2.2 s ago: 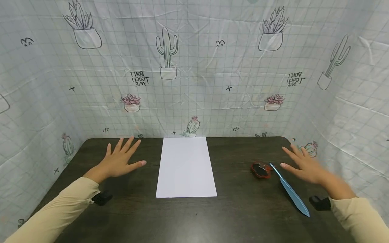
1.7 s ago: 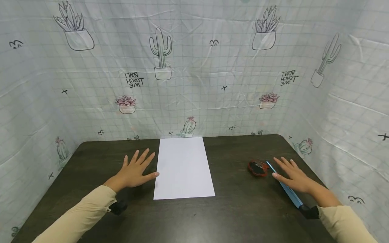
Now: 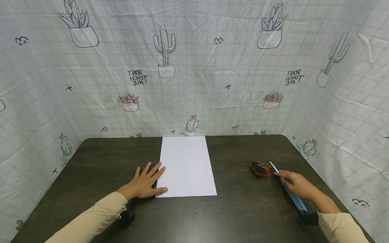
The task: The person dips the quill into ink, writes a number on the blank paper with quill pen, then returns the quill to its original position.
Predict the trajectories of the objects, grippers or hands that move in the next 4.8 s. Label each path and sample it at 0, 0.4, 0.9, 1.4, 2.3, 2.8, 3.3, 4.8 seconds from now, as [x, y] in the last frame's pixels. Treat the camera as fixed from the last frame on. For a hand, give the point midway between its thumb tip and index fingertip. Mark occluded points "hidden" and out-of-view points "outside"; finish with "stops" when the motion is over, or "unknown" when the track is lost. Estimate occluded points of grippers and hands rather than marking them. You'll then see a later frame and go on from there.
blue feather quill pen: [290, 190] [285, 191] [280, 186] [280, 181] [290, 174] [305, 167] [303, 168] [294, 158]
right hand: [283, 176] [282, 178] [279, 171] [281, 167] [288, 161] [287, 161] [283, 163] [272, 161]

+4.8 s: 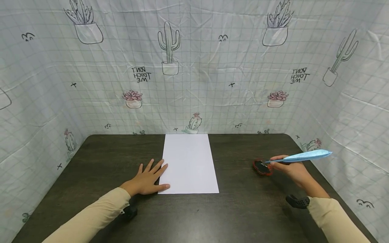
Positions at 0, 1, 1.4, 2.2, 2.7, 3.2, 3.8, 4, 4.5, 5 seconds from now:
blue feather quill pen: [298, 158] [284, 153] stops

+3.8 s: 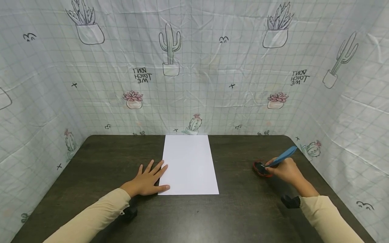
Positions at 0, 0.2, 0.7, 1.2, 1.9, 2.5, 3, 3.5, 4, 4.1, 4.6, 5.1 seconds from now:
blue feather quill pen: [281, 157] [282, 157] [282, 157] [283, 156] [261, 148] [229, 145] [214, 144] [208, 143] stops
right hand: [272, 167] [271, 167] [272, 167] [272, 167] [248, 154] [218, 149] [205, 148] stops

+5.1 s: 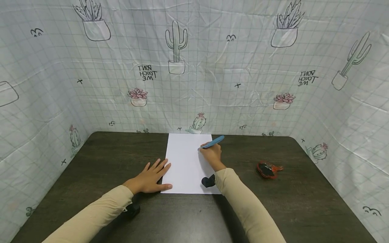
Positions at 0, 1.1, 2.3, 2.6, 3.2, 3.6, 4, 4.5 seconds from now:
blue feather quill pen: [211, 143] [209, 144] [205, 149] [207, 150] [212, 151] [215, 151] stops
right hand: [207, 147] [203, 149] [199, 156] [200, 158] [205, 160] [208, 160] [210, 157] [208, 154]

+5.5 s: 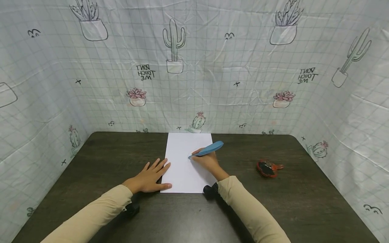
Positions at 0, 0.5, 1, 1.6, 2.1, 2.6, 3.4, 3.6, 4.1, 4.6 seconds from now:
blue feather quill pen: [207, 150] [206, 151] [206, 150] [222, 142] [241, 141] [266, 146] [303, 159] [309, 161] [305, 168] [295, 176]
right hand: [199, 156] [198, 156] [199, 156] [211, 146] [228, 144] [248, 146] [282, 156] [287, 158] [290, 160] [291, 159]

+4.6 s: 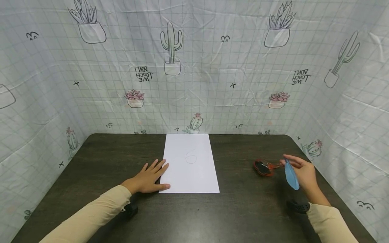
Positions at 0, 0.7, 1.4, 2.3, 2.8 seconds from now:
blue feather quill pen: [291, 174] [285, 178] [288, 184] [292, 187] [292, 187]
right hand: [287, 158] [291, 158] [287, 163] [284, 169] [284, 169]

